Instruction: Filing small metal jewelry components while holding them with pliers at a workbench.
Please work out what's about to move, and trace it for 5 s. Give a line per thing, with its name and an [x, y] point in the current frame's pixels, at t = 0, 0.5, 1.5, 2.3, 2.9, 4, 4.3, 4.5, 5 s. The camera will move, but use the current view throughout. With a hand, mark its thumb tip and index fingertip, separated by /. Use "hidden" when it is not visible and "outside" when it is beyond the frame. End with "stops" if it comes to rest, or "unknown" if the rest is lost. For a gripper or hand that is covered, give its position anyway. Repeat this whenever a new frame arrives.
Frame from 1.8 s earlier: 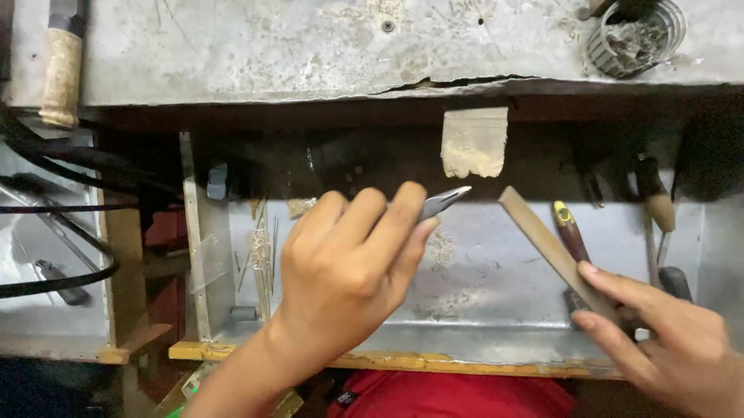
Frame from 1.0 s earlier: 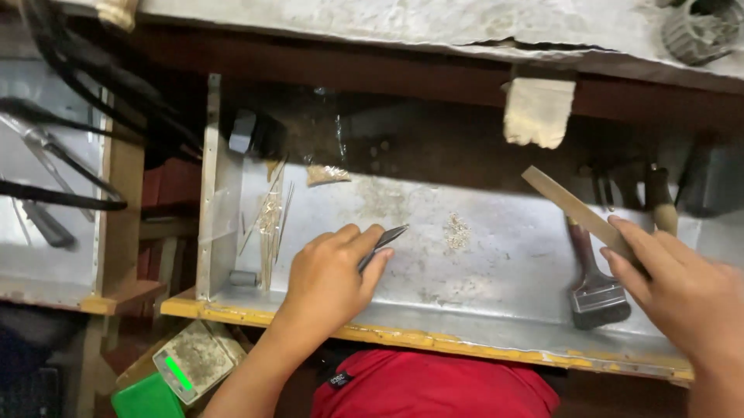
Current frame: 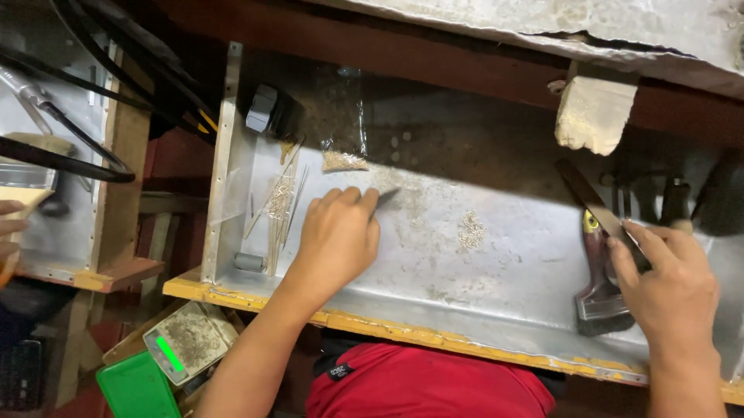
pointed pliers with red handles: [380, 202] [370, 175] [528, 229] [528, 251] [553, 240] [567, 219] [588, 157] [594, 145] [609, 139]
long flat metal file with black handle: [611, 228] [625, 246] [625, 246] [625, 246] [625, 246] [625, 246] [621, 245] [633, 249] [606, 260]
tiny metal jewelry component: hidden hidden [553, 224] [570, 235] [572, 235] [597, 213] [621, 144] [623, 136] [637, 132]
left hand: [365, 221]/[371, 198] [357, 193]/[365, 169] [467, 237]/[530, 207] [503, 271]/[552, 233] [507, 246]/[564, 212] [553, 232]/[572, 193] [582, 173]/[577, 129] [585, 158]/[582, 118] [597, 137]/[588, 118]
right hand: [620, 240]/[629, 225] [473, 232]/[473, 229] [554, 226]/[554, 217] [575, 242]/[560, 226] [565, 242]/[560, 233] [582, 228]/[597, 191] [632, 275]/[637, 249] [641, 273]/[642, 256] [607, 304]/[641, 266]

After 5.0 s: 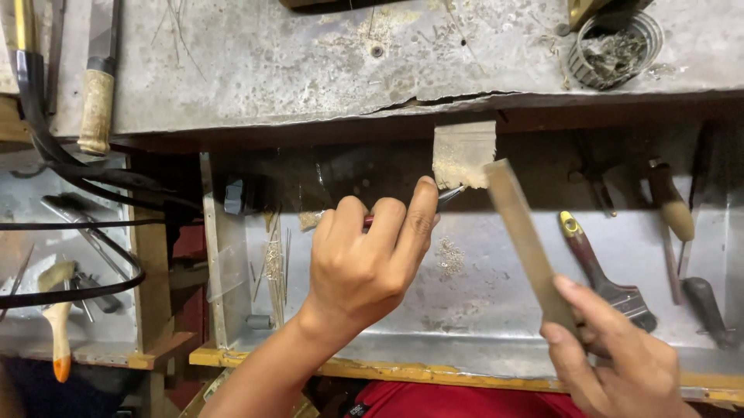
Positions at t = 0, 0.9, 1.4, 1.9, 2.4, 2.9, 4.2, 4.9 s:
long flat metal file with black handle: [543, 283] [540, 280] [536, 268] [525, 227] [546, 275] [526, 215] [551, 254] [551, 270]
left hand: [426, 202]/[424, 183] [399, 183]/[415, 186] [409, 189]/[421, 187] [415, 186]/[421, 190] [428, 193]/[420, 195] [420, 185]/[418, 200] [421, 178]/[419, 204] [409, 182]/[423, 198]
right hand: [552, 329]/[572, 286] [558, 316]/[559, 288] [552, 309]/[559, 277] [539, 279]/[556, 229] [572, 328]/[558, 274] [554, 268]/[552, 225] [586, 315]/[565, 259] [581, 321]/[568, 276]

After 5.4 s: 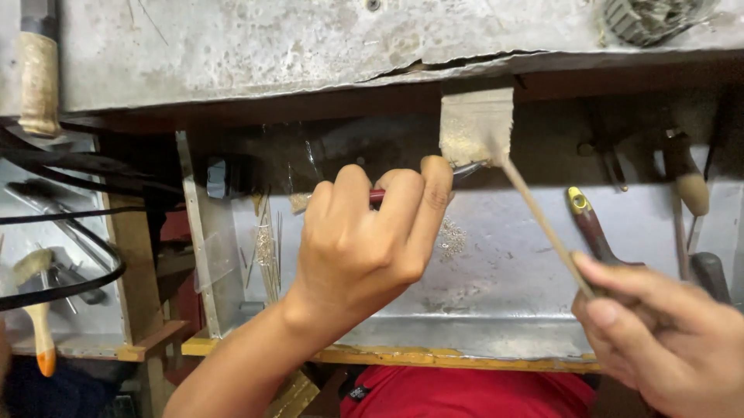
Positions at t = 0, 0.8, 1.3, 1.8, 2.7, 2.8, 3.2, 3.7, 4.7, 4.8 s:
pointed pliers with red handles: [458, 173] [463, 176] [463, 177] [468, 176] [468, 184] [467, 187] [470, 181] [469, 183] [461, 183] [461, 184]
long flat metal file with black handle: [560, 248] [533, 227] [550, 266] [550, 250] [507, 205] [497, 198] [524, 232] [536, 257] [541, 268] [534, 258]
left hand: [404, 165]/[420, 174] [413, 163]/[423, 178] [436, 157]/[428, 173] [429, 165]/[428, 178] [440, 167]/[433, 179] [447, 167]/[433, 179] [432, 166]/[432, 178] [441, 169]/[434, 180] [422, 173]/[422, 181] [423, 169]/[420, 186]
right hand: [597, 312]/[582, 255] [557, 285]/[559, 244] [578, 318]/[575, 264] [578, 310]/[571, 256] [527, 259]/[528, 219] [534, 261]/[528, 215] [540, 282]/[548, 243] [552, 307]/[560, 268] [560, 332]/[564, 276] [555, 317]/[561, 264]

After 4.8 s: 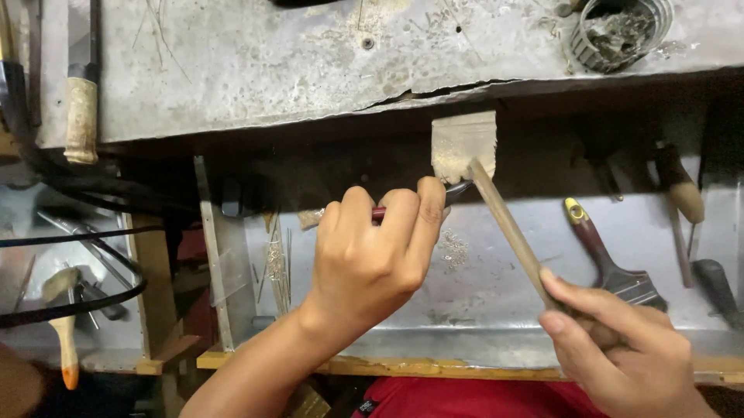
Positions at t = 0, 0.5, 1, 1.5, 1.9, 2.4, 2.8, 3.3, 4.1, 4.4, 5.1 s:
pointed pliers with red handles: [451, 194] [450, 192] [450, 194] [452, 193] [485, 275] [489, 293] [489, 290] [442, 203] [449, 198] [450, 192] [451, 199]
long flat metal file with black handle: [529, 262] [537, 267] [529, 241] [504, 185] [601, 214] [623, 222] [624, 218] [576, 244] [528, 221] [538, 267] [505, 220]
tiny metal jewelry component: [471, 182] [470, 180] [477, 182] [475, 181] [525, 263] [538, 280] [534, 276] [470, 185] [470, 187] [467, 182] hidden
left hand: [417, 181]/[416, 196] [413, 182]/[415, 195] [417, 185]/[416, 199] [429, 186]/[423, 187] [480, 292]/[481, 272] [488, 308]/[504, 280] [489, 302]/[503, 266] [442, 215]/[424, 184] [416, 186]/[414, 200] [427, 179]/[414, 202] [443, 197]/[417, 199]
right hand: [550, 318]/[554, 268] [552, 319]/[561, 271] [552, 296]/[544, 244] [521, 248]/[538, 192] [538, 254]/[509, 239] [539, 278]/[524, 272] [530, 276]/[523, 265] [577, 295]/[576, 207] [557, 278]/[553, 234] [568, 323]/[555, 268] [526, 273]/[519, 231]

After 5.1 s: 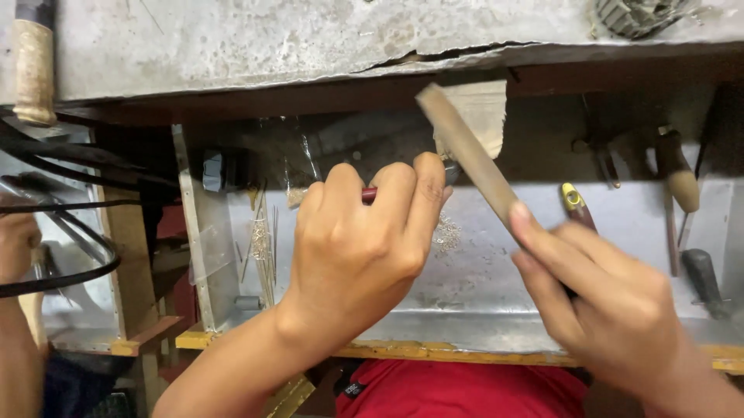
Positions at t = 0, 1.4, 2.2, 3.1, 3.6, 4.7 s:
pointed pliers with red handles: [449, 174] [461, 194] [486, 262] [445, 166] stops
long flat metal file with black handle: [503, 201] [640, 190] [658, 202] [538, 252] [557, 225] [539, 183]
tiny metal jewelry component: hidden [489, 180] [522, 255] [469, 154] stops
left hand: [440, 171]/[411, 173] [460, 208]/[440, 182] [452, 271]/[496, 236] [420, 155]/[417, 158] [405, 160]/[414, 158] [400, 161]/[412, 164]
right hand: [522, 257]/[518, 212] [530, 209]/[523, 182] [526, 258]/[528, 248] [572, 312]/[549, 248] [586, 290]/[566, 226] [561, 247]/[564, 197]

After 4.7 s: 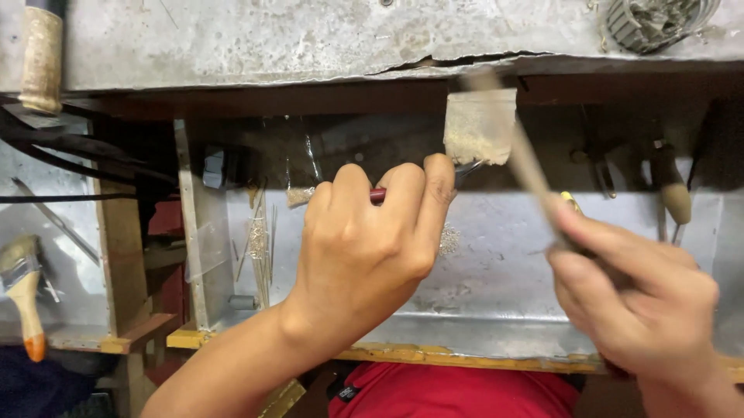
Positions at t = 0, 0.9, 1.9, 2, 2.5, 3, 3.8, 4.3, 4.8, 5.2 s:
pointed pliers with red handles: [460, 173] [459, 172] [471, 219] [478, 245] [475, 270] [473, 294] [479, 281] [459, 217] [444, 174] [452, 170]
long flat metal file with black handle: [541, 192] [529, 234] [600, 187] [593, 201] [623, 222] [601, 242] [625, 252] [587, 202] [534, 256] [534, 258]
tiny metal jewelry component: [485, 161] hidden [501, 205] [517, 232] [522, 254] [521, 287] [517, 271] [492, 203] [474, 159] [478, 157]
left hand: [411, 166]/[421, 169] [405, 165]/[417, 178] [460, 237]/[460, 210] [478, 260]/[481, 235] [483, 284]/[505, 256] [480, 312]/[502, 280] [472, 294]/[493, 262] [460, 235]/[449, 199] [439, 187]/[424, 156] [447, 177]/[421, 163]
right hand: [561, 255]/[564, 206] [542, 289]/[546, 244] [529, 225]/[525, 200] [527, 243]/[515, 224] [524, 268]/[531, 248] [514, 291]/[512, 277] [509, 280]/[525, 271] [561, 247]/[559, 177] [572, 316]/[546, 261] [564, 321]/[545, 265]

